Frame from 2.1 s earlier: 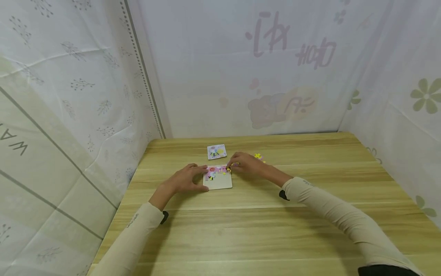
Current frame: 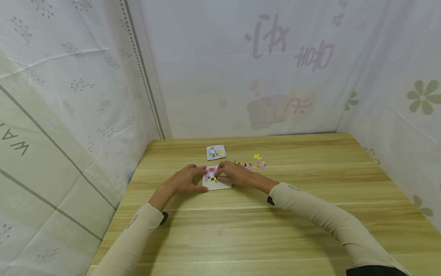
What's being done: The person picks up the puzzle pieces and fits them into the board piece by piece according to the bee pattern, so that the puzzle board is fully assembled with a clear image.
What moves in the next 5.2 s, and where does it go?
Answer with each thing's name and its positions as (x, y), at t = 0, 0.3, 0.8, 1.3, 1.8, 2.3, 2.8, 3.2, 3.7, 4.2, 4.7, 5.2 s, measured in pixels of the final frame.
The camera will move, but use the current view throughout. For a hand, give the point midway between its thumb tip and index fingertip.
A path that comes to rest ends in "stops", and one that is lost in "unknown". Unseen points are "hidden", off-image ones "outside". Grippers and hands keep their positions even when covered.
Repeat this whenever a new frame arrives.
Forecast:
yellow bee head puzzle piece: (257, 156) (257, 156) (257, 156) (257, 156) (257, 156) (253, 158) (250, 157) (245, 161) (235, 166) (228, 172) (222, 175) (221, 176)
right hand: (212, 180) (216, 175) (229, 166) (242, 160) (251, 157) (249, 158) (247, 158) (241, 162) (232, 168) (226, 172) (220, 176) (218, 178)

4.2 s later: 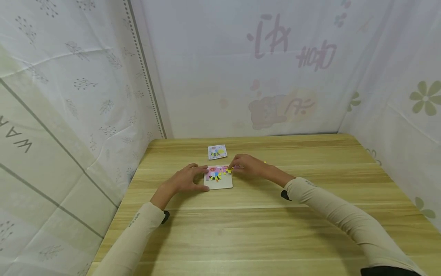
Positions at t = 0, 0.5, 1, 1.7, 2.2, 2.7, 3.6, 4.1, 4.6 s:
pink corner puzzle piece with bee tail: hidden hidden hidden hidden (237, 165) (237, 166) (230, 169) (221, 175) (213, 180)
right hand: (227, 171) (222, 175) (219, 178) (223, 172) (232, 166) (232, 167) (225, 172) (216, 177) (208, 182)

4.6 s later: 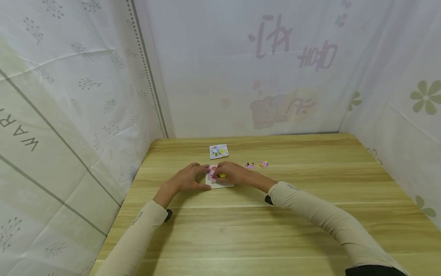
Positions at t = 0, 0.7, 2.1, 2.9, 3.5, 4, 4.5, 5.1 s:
pink edge puzzle piece with black stripes: (250, 165) (250, 165) (250, 165) (250, 166) (250, 166) (248, 167) (240, 169) (227, 174)
right hand: (210, 181) (206, 185) (213, 181) (232, 172) (246, 168) (243, 168) (235, 171) (222, 177)

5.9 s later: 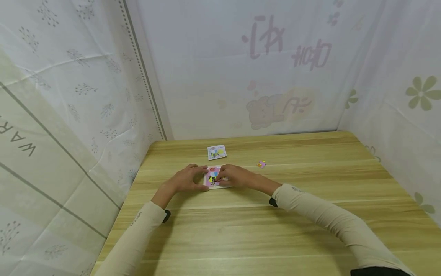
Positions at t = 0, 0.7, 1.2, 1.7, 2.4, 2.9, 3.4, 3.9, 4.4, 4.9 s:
pink corner puzzle piece with orange patch: (261, 164) (261, 164) (261, 164) (261, 164) (261, 164) (254, 166) (240, 173) (230, 177) (223, 182) (224, 183)
right hand: (213, 184) (212, 185) (220, 182) (234, 173) (255, 166) (248, 168) (235, 175) (225, 179) (219, 184) (219, 184)

